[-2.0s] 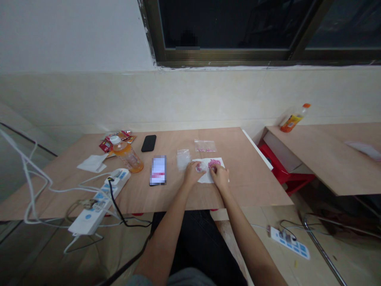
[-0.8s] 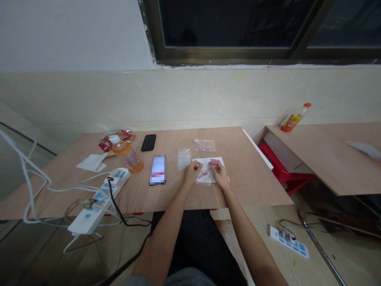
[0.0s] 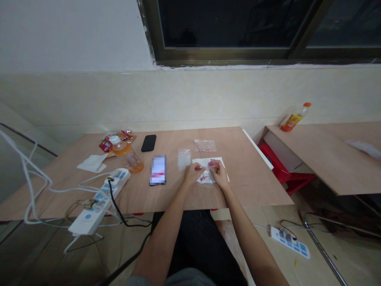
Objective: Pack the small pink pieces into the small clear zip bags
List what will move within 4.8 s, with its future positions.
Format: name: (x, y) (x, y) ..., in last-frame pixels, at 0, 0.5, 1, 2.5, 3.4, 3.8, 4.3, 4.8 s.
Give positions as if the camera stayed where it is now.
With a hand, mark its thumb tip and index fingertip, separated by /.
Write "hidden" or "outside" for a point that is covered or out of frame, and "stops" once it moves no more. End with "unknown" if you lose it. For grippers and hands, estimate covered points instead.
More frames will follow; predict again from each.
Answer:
small clear zip bag: (205, 175) (206, 178) (206, 176) (215, 144) (198, 147) (199, 145) (200, 147) (200, 149)
left hand: (204, 169)/(202, 170) (205, 172)/(205, 172) (203, 170)/(204, 171) (200, 168)/(201, 163) (194, 161)/(193, 159) (196, 162)/(196, 161) stops
right hand: (210, 168)/(211, 164) (208, 171)/(208, 165) (209, 169)/(209, 164) (220, 140)/(220, 137) (200, 154)/(202, 145) (202, 147)/(204, 136) (203, 153)/(203, 149) (201, 155)/(202, 149)

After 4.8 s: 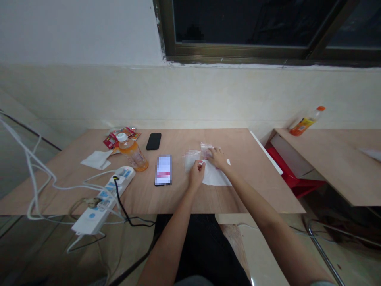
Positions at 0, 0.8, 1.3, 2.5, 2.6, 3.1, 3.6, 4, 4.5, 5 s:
small clear zip bag: hidden hidden hidden (191, 158) (191, 158) (193, 153) (208, 161) (210, 165) stops
left hand: (204, 163)/(204, 163) (204, 164)/(204, 165) (204, 163)/(205, 165) (192, 165)/(190, 157) (189, 164)/(190, 156) (197, 155)/(188, 151) (214, 167)/(207, 157) (216, 170)/(212, 162) (216, 172)/(212, 163) (218, 174)/(214, 164)
right hand: (208, 156)/(209, 150) (204, 152)/(205, 151) (207, 156)/(208, 151) (228, 169)/(226, 165) (228, 169)/(226, 166) (229, 168)/(228, 166) (229, 168)/(228, 166) (229, 168)/(229, 167) stops

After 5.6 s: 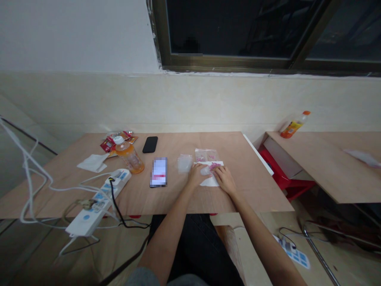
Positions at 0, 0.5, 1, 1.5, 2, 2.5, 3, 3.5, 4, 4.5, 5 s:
right hand: (215, 173)/(211, 171) (218, 172)/(218, 170) (219, 171)/(218, 170) (220, 167)/(219, 166) (224, 169)/(225, 168) (221, 167)/(220, 168) (213, 169)/(211, 170) (223, 167)/(222, 166) (223, 169)/(222, 168) (217, 167)/(216, 166) (212, 170)/(211, 170)

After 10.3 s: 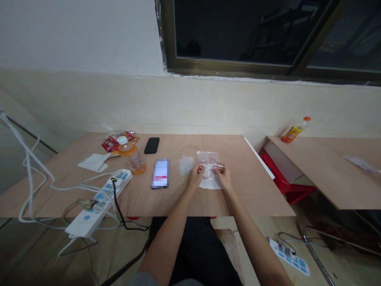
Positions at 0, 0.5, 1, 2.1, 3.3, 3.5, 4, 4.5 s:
small clear zip bag: (208, 171) (208, 176) (208, 177) (208, 178) (208, 158) (212, 157) stops
left hand: (205, 168)/(205, 169) (203, 168)/(204, 172) (206, 171)/(205, 173) (207, 170)/(207, 171) (206, 168)/(206, 170) (207, 168)/(206, 171) (195, 166)/(192, 164) (192, 162)/(183, 159)
right hand: (214, 169)/(216, 165) (214, 171)/(216, 166) (213, 170)/(216, 164) (212, 170)/(214, 164) (214, 155)/(212, 151) (210, 160)/(209, 163) (227, 173)/(223, 173) (226, 174)/(223, 176)

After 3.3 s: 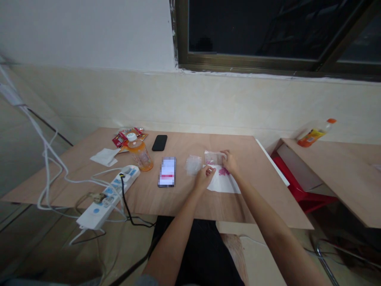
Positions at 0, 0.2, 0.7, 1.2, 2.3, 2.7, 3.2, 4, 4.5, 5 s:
small clear zip bag: hidden hidden (195, 163) (195, 160) (197, 167) (198, 166) (213, 175) stops
left hand: (215, 169)/(214, 172) (215, 170)/(214, 172) (203, 166)/(200, 164) (200, 162)/(190, 159) (207, 179)/(196, 168) (209, 179)/(200, 170) (218, 182)/(213, 169) (217, 182)/(213, 173) stops
right hand: (223, 156)/(221, 152) (219, 161)/(218, 164) (237, 176)/(233, 175) (236, 177)/(232, 179) (234, 181)/(231, 175) (232, 176)/(231, 175) (230, 175)/(230, 174) (224, 176)/(222, 173) stops

